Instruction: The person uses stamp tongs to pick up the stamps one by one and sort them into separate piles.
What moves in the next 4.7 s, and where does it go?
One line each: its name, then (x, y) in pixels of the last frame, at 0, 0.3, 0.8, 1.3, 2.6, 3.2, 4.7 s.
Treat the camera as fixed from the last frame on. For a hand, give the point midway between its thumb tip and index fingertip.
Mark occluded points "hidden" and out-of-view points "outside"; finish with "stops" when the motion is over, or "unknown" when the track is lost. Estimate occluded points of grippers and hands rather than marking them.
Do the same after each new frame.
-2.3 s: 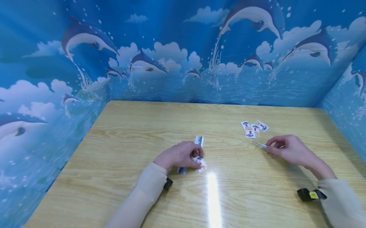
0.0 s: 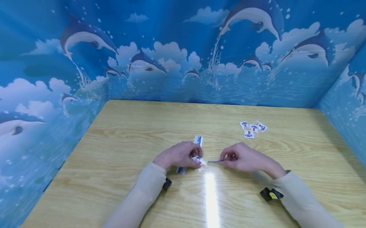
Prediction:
metal stamp tongs: (218, 162) (215, 163) (216, 163) (228, 160) (250, 152) (260, 144) (274, 136)
white stamp with red and blue figure: (201, 163) (200, 164) (203, 164) (212, 159) (233, 147) (244, 137) (262, 129)
left hand: (201, 163) (201, 163) (201, 162) (200, 157) (182, 166) stops
right hand: (222, 165) (219, 166) (220, 166) (231, 162) (254, 155) (264, 147) (276, 138)

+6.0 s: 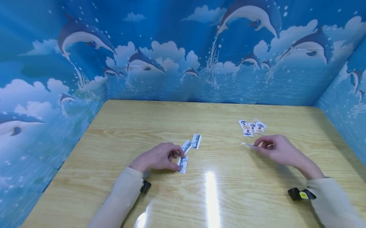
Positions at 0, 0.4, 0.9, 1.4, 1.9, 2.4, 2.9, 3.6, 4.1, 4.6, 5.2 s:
metal stamp tongs: (251, 146) (235, 152) (219, 159) (206, 163) (199, 164) (197, 164) (196, 164) (204, 158) (211, 162) (215, 135) (204, 124)
blue-grey landscape stamp: (182, 165) (183, 165) (183, 165) (182, 165) (182, 164) (183, 164) (183, 164) (190, 158) (197, 162) (200, 131) (192, 119)
left hand: (182, 165) (182, 164) (182, 165) (182, 165) (182, 164) (182, 164) (182, 164) (182, 157) (183, 149) (190, 145) (187, 149)
right hand: (254, 148) (240, 156) (222, 163) (209, 165) (202, 166) (199, 166) (198, 166) (206, 160) (214, 162) (217, 137) (205, 126)

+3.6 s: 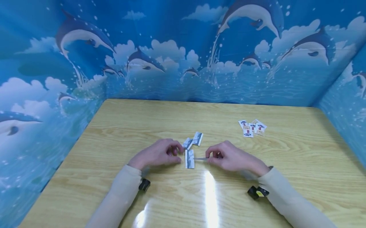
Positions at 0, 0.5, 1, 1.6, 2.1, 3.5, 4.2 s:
metal stamp tongs: (204, 159) (211, 163) (215, 135) (204, 124) (197, 122) (204, 150) (201, 152)
blue-grey landscape stamp: (190, 159) (197, 163) (200, 132) (192, 119) (187, 118) stops
left hand: (182, 157) (183, 150) (189, 145) (187, 150) stops
right hand: (206, 161) (214, 163) (217, 138) (205, 126) (197, 124) (208, 152) (204, 154)

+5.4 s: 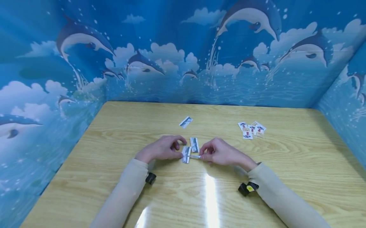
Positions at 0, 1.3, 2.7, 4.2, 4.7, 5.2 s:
metal stamp tongs: (198, 157) (210, 153) (201, 130) (207, 139) (207, 149) (202, 152)
blue-grey landscape stamp: (186, 155) (198, 150) (191, 125) stops
blue-grey landscape stamp: (194, 145) (189, 152) stops
right hand: (200, 159) (213, 156) (203, 130) (209, 140) (209, 151) (204, 153)

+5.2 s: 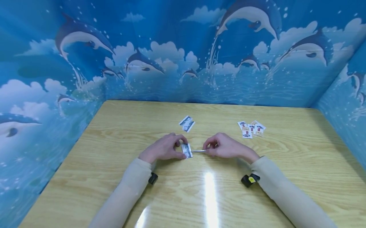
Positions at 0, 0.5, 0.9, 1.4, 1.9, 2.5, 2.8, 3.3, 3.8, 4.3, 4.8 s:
metal stamp tongs: (202, 151) (200, 152) (200, 152) (200, 152) (201, 148) (198, 134) (196, 130) (197, 130) (205, 131) (220, 138) (230, 159)
blue-grey landscape stamp: (187, 151) (187, 151) (187, 151) (187, 150) (186, 146) (186, 130) (184, 127) stops
left hand: (186, 151) (186, 151) (186, 151) (186, 151) (184, 145) (178, 132) (176, 128) (175, 127) (173, 132) (174, 137) (178, 145)
right hand: (204, 152) (202, 153) (202, 153) (202, 153) (202, 149) (200, 135) (197, 131) (199, 130) (207, 133) (220, 141) (226, 155)

